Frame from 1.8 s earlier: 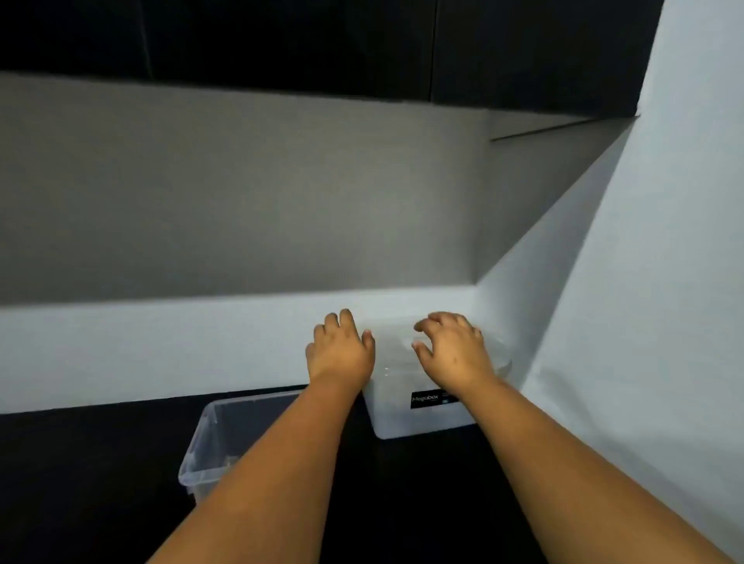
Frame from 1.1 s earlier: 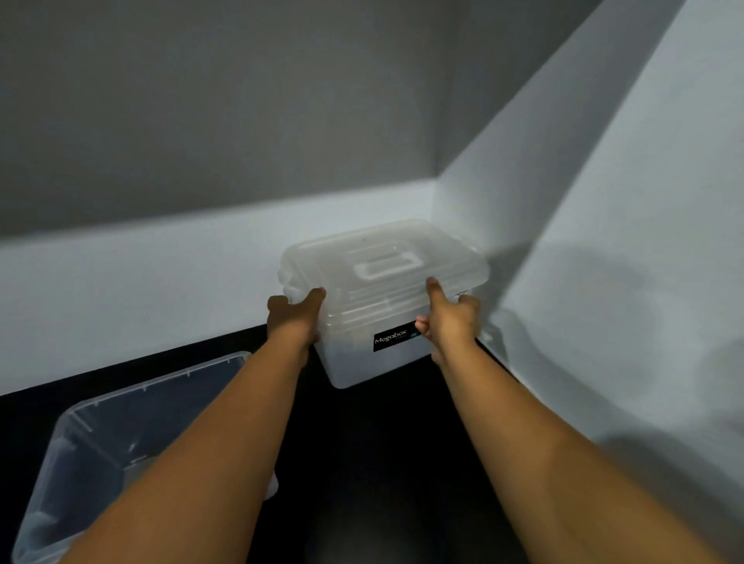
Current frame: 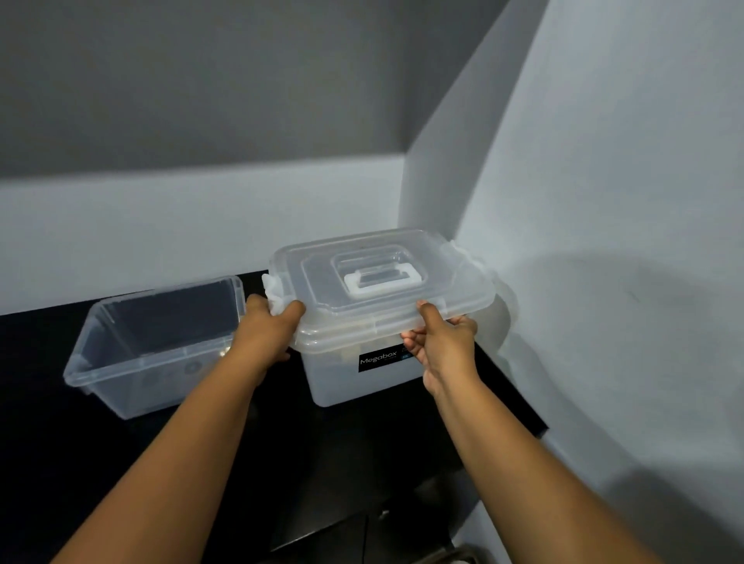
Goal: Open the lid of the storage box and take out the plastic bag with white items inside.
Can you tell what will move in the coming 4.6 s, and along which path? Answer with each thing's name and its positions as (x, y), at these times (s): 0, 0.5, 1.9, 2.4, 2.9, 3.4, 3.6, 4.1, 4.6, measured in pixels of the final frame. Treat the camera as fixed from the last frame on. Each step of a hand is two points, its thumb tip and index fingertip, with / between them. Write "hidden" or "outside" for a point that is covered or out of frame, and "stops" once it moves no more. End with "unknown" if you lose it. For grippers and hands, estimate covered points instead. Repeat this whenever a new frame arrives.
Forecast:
large clear storage box with black label: (381, 347) (396, 382) (397, 385) (398, 384) (405, 370) stops
clear lid with white handle: (380, 277) (398, 311) (395, 313) (394, 313) (394, 311) (394, 311) (394, 311) (396, 309) (349, 260)
left hand: (300, 301)/(279, 303) (304, 336)/(280, 336) (269, 312)/(266, 340) (268, 313)/(265, 340) (266, 316)/(263, 341) (252, 346)/(270, 351) (247, 337)/(249, 342) (300, 318)/(277, 332) (226, 281)/(213, 300)
right hand: (420, 300)/(441, 311) (439, 338)/(453, 349) (485, 279)/(493, 296) (499, 276)/(502, 288) (421, 278)/(440, 261) (422, 279)/(440, 262) (437, 267)/(452, 253) (481, 284)/(491, 295) (449, 215)/(460, 219)

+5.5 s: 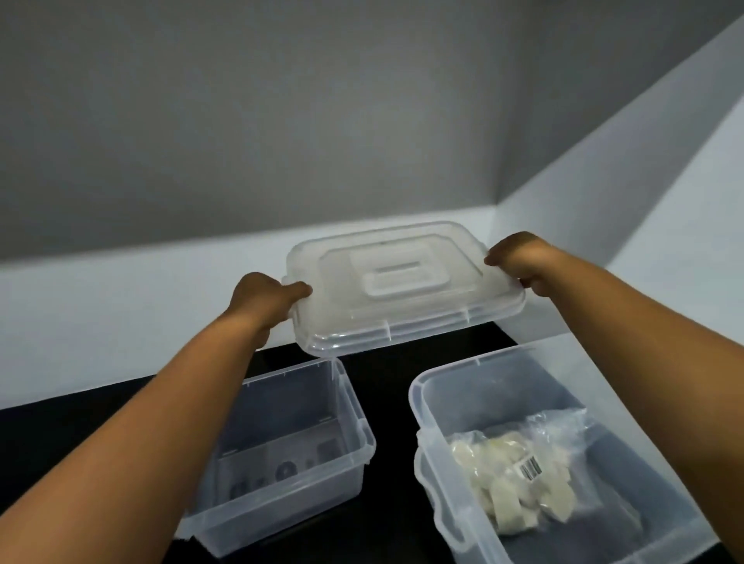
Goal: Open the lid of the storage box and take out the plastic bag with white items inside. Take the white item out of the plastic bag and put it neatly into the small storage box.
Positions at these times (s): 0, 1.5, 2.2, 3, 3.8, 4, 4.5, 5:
clear lid with white handle: (403, 280) (441, 362) (423, 415) stops
clear plastic bag of white tea bags: (520, 474) (520, 474) (520, 474) (526, 487) (574, 421) (580, 401) (509, 360) outside
left hand: (312, 287)/(293, 299) (372, 375)/(362, 374) (469, 276)/(450, 285) (462, 363)/(449, 367) (472, 337)/(459, 343) (473, 325)/(461, 333) (450, 352)/(395, 275) outside
right hand: (484, 260)/(491, 261) (499, 342)/(503, 347) (531, 307)/(530, 317) (543, 488)/(532, 451) (583, 408)/(583, 392) (592, 389)/(590, 374) (531, 344)/(538, 323) outside

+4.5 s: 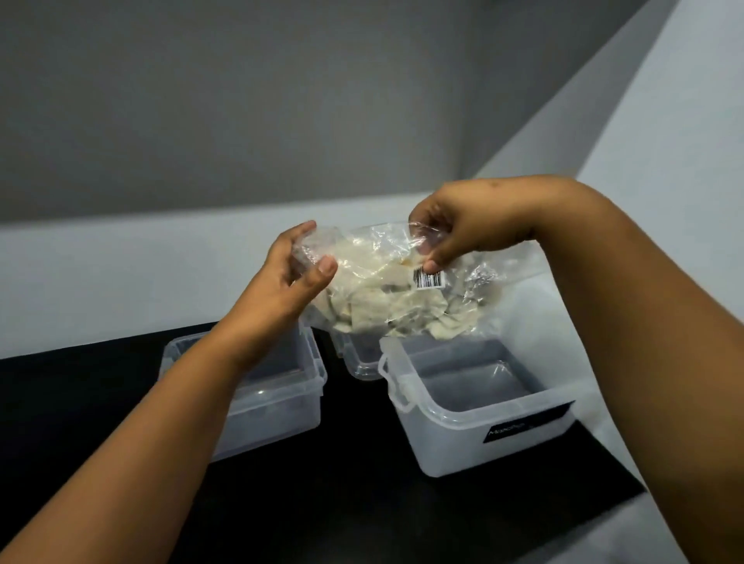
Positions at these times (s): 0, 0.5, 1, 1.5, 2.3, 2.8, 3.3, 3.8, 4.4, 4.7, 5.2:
clear plastic bag of white tea bags: (401, 283) (263, 515) (254, 550) (261, 552) outside outside outside (265, 557) (270, 555) stops
white tea bag: hidden hidden hidden hidden hidden hidden hidden (268, 545) (266, 543) (244, 539) (246, 526)
left hand: (335, 257)/(322, 221) (187, 510)/(180, 463) (162, 525)/(131, 497) outside outside outside/(264, 524) outside/(230, 551) outside (260, 532)/(260, 521) (236, 532)/(240, 520) (230, 529)/(237, 520)
right hand: (421, 273)/(429, 259) (272, 496)/(275, 475) outside outside (253, 493)/(258, 493) (293, 548)/(292, 559) (294, 553)/(291, 522) outside/(288, 539) (300, 550)/(298, 527) (301, 546)/(298, 534) (272, 497)/(264, 507)

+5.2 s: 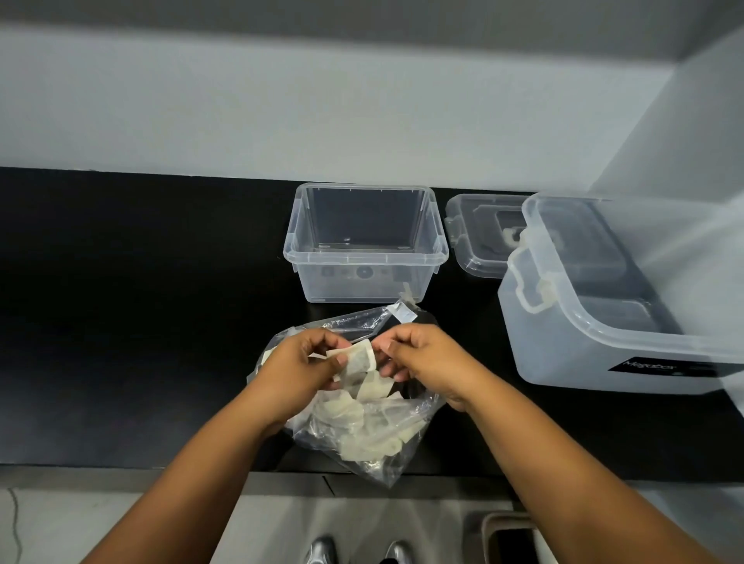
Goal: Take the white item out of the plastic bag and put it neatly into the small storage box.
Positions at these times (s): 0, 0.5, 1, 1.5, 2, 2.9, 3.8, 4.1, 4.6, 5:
white tea bag: (374, 387) (374, 387) (372, 389) (382, 361) (363, 237) (321, 242) stops
white tea bag: (357, 359) (362, 355) (343, 353) (345, 345) (325, 230) (286, 197) (340, 225) (345, 248) (348, 242) (348, 242)
left hand: (344, 356)/(350, 352) (364, 353)/(367, 347) (338, 338)/(342, 343) (339, 327)/(343, 333) (319, 217)/(316, 211) (281, 186)/(278, 181) (303, 189)/(299, 180) (296, 200)/(296, 197) (294, 197)/(289, 191) (339, 269)/(339, 274)
right hand: (381, 345)/(372, 350) (369, 348)/(368, 352) (375, 387)/(378, 379) (391, 356)/(392, 356) (368, 230)/(368, 228) (329, 232)/(329, 236) (347, 217)/(348, 217) (355, 236)/(353, 238) (355, 228)/(362, 225) (355, 263)/(363, 263)

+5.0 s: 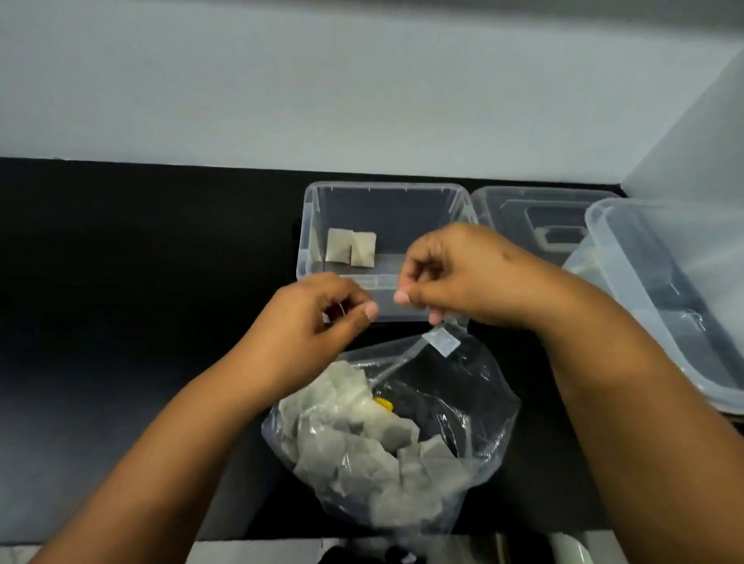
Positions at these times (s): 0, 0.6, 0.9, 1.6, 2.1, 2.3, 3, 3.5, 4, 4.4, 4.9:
clear plastic bag of white tea bags: (389, 430) (397, 428) (394, 429) (388, 423) (383, 429) (371, 418) (370, 418) (386, 415) stops
white tea bag: hidden hidden (391, 429) (395, 431) (441, 400) (459, 410) (466, 414) (471, 401) (469, 400) (470, 397) (464, 359)
white tea bag: hidden hidden hidden hidden hidden hidden hidden hidden hidden (411, 417) (426, 368)
white tea bag: hidden hidden hidden hidden hidden hidden hidden (435, 425) (420, 415) (427, 417) (427, 417)
left hand: (375, 308)/(374, 313) (374, 408)/(380, 394) (384, 411)/(386, 392) (393, 444)/(384, 410) (429, 435)/(417, 429) (441, 453)/(429, 441) (431, 448)/(434, 443) (432, 419)/(424, 413) (413, 392)/(416, 394) (411, 398)/(419, 389) (410, 351)/(421, 349)
right hand: (395, 300)/(404, 300) (379, 438)/(376, 409) (414, 437)/(417, 419) (409, 437)/(405, 425) (459, 400)/(453, 395) (471, 391)/(451, 387) (465, 393)/(446, 372) (469, 385)/(455, 369) (468, 382)/(462, 375) (468, 380)/(459, 372) (458, 341)/(451, 335)

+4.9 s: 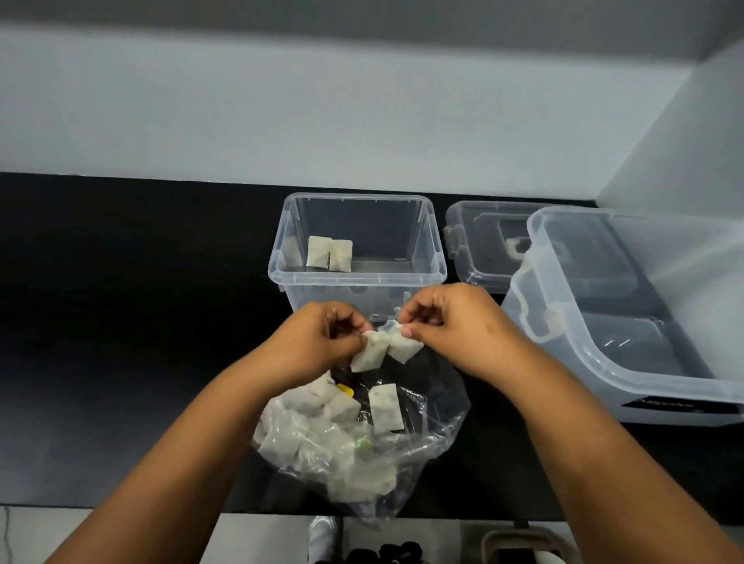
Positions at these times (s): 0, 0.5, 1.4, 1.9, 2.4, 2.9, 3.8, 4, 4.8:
white tea bag: (403, 344) (362, 208) (357, 248) (359, 250) (361, 252) stops
white tea bag: (370, 351) (320, 199) (306, 208) (383, 254) stops
white tea bag: (386, 407) (386, 407) (386, 407) (386, 407) (386, 407) (386, 407) (387, 406) (388, 404) (390, 296)
white tea bag: (342, 408) (342, 408) (342, 408) (342, 408) (342, 408) (342, 408) (342, 406) (343, 403) (355, 289)
left hand: (362, 340)/(372, 338) (325, 190)/(323, 190) (310, 211)/(306, 206) (381, 251)/(382, 245) (374, 244)/(377, 242) (380, 239)/(374, 227) (336, 386)/(340, 379) (338, 395)/(331, 371) (354, 279)/(354, 275)
right hand: (403, 330)/(397, 325) (366, 193)/(361, 187) (375, 232)/(366, 237) (411, 211)/(411, 214) (413, 228)/(414, 229) (384, 269)/(385, 269) (401, 382)/(389, 388) (402, 381)/(391, 384) (400, 279)/(394, 282)

